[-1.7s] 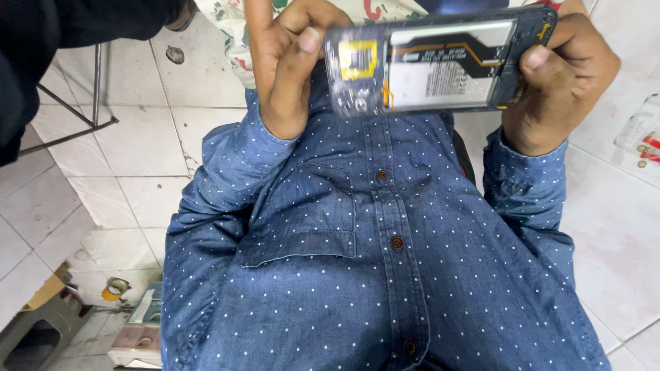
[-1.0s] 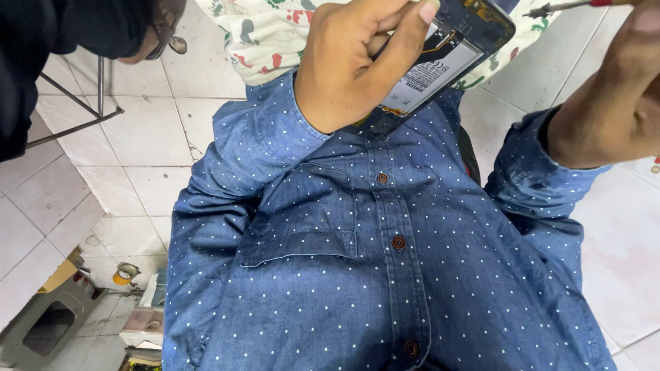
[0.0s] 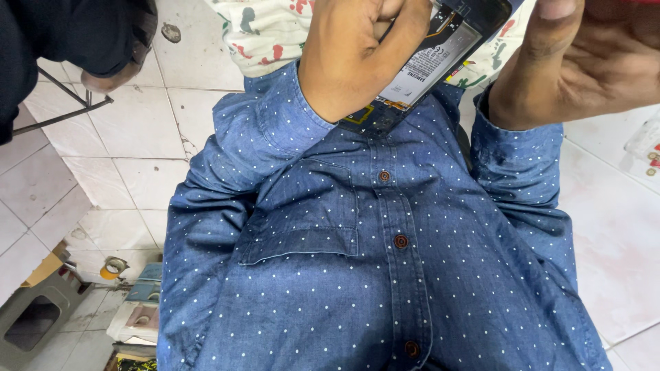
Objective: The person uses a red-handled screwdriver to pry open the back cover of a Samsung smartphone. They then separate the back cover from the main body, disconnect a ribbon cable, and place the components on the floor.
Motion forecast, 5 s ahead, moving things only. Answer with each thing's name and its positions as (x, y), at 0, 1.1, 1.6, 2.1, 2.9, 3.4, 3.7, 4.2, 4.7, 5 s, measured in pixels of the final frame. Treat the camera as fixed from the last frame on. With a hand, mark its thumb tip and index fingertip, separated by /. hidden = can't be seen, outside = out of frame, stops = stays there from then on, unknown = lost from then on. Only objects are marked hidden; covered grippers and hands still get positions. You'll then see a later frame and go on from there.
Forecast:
Samsung smartphone with exposed battery: (423, 59) (409, 66) (420, 63) (417, 55) (406, 62) (401, 63) (401, 61) stops
red-handled screwdriver: hidden outside outside outside (567, 24) (551, 7) outside outside outside outside
left hand: (425, 2)/(412, 21) (422, 5)/outside (428, 17)/(408, 14) (424, 3)/(411, 17) (414, 7)/(416, 1) (416, 4)/(413, 7) (414, 5)/outside (417, 6)/outside (409, 1)/outside (411, 5)/outside

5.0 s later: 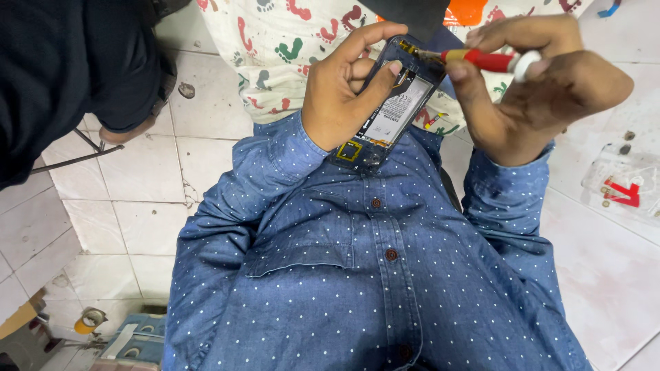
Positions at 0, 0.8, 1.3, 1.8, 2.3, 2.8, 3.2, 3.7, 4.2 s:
red-handled screwdriver: (478, 60) (552, 32) (495, 27) (486, 46) (508, 54) (457, 84) (479, 64) (481, 71) (485, 69)
left hand: (393, 71)/(398, 26) (392, 69)/(397, 23) (405, 82)/(406, 62) (407, 88)/(412, 56) (396, 84)/(385, 17) (393, 82)/(390, 24) stops
right hand: (448, 59)/(539, 68) (524, 45)/(652, 18) (493, 41)/outside (478, 52)/(573, 24) (485, 56)/(588, 61) (437, 81)/(496, 96) (458, 73)/(536, 84) (460, 71)/(540, 83) (465, 66)/(544, 73)

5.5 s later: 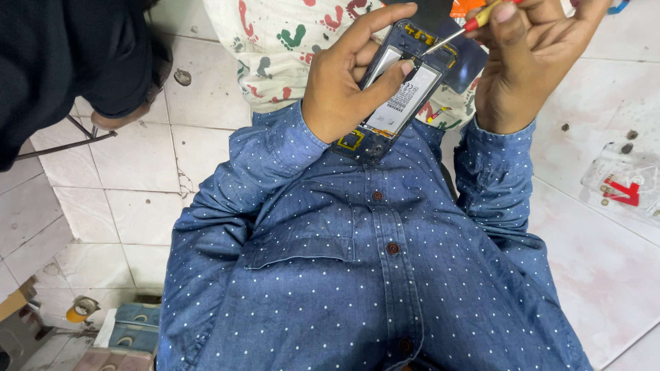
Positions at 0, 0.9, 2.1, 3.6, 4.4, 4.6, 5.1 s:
red-handled screwdriver: (485, 16) (520, 50) (480, 78) (499, 8) (486, 15) (552, 24) (530, 58)
right hand: (509, 4)/outside (496, 46)/(610, 58) (461, 75)/(520, 99) (504, 19)/outside (509, 9)/outside (543, 23)/outside (498, 46)/(610, 67)

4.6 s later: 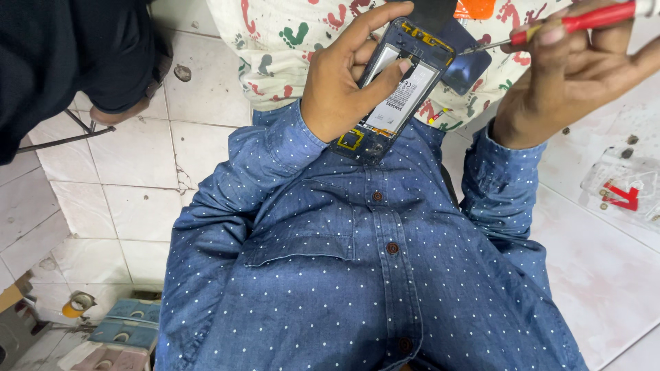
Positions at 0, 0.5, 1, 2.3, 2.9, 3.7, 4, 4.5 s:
red-handled screwdriver: (557, 27) (536, 60) (491, 78) (508, 64) (507, 64) (512, 64) (508, 72) (511, 55)
right hand: (548, 26)/outside (503, 48)/(616, 71) (469, 74)/(531, 92) (480, 67)/(564, 67) (485, 71)/(568, 66) (487, 68)/(570, 69) (484, 65)/(575, 64) (488, 59)/(577, 52)

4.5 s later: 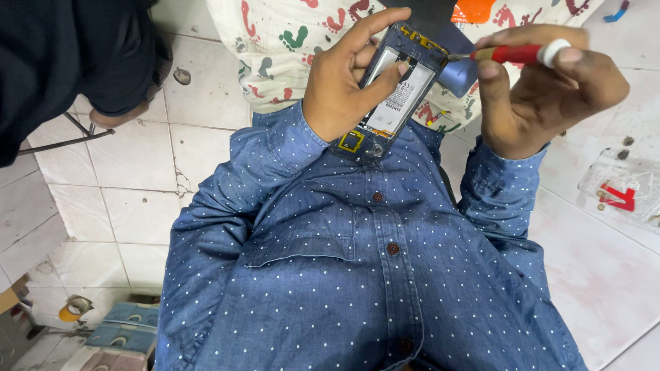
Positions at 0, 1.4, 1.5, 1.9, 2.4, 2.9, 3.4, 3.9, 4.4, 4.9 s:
Samsung smartphone with exposed battery: (392, 94) (394, 93) (394, 94) (391, 91) (392, 91) (393, 92) (379, 93) (355, 69) (344, 72) (361, 76)
red-handled screwdriver: (507, 54) (509, 31) (509, 29) (567, 20) (504, 25) (504, 30) (447, 37) (402, 60) stops
left hand: (398, 70)/(397, 13) (399, 73)/(399, 16) (399, 73)/(400, 16) (398, 70)/(396, 13) (397, 71)/(395, 13) (398, 71)/(396, 16) (340, 28)/(412, 32) (317, 17)/(386, 16) (313, 25)/(339, 14) (357, 42)/(346, 17)
right hand: (485, 59)/(572, 50) (519, 33)/outside (516, 26)/outside (585, 16)/outside (517, 15)/outside (528, 15)/outside (450, 49)/(471, 5) (428, 62)/(446, 57) (376, 134)/(374, 115) (377, 137)/(375, 125)

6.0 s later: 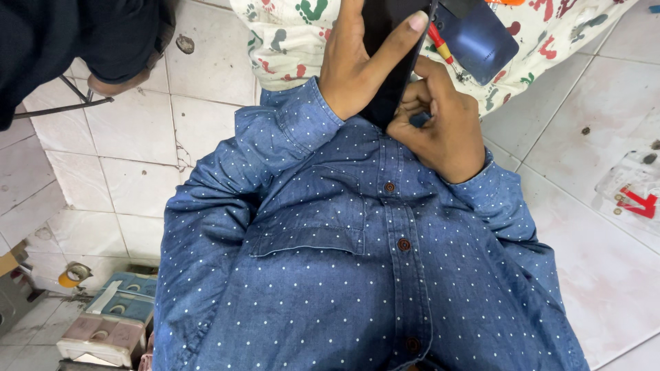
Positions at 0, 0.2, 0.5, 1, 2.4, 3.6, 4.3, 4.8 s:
Samsung smartphone with exposed battery: (394, 54) (394, 54) (394, 55) (419, 52) (394, 76) (421, 49) (436, 61) (451, 48)
left hand: (412, 26)/outside (391, 13)/outside (385, 11)/outside (405, 52)/outside outside (437, 6)/outside (427, 44)/(439, 1) (449, 84)/(454, 4)
right hand: (398, 114)/(409, 61) (396, 116)/(407, 59) (397, 112)/(410, 58) (461, 57)/(463, 14) (466, 96)/(473, 66) (422, 104)/(464, 26) (456, 70)/(466, 29) (470, 75)/(508, 44)

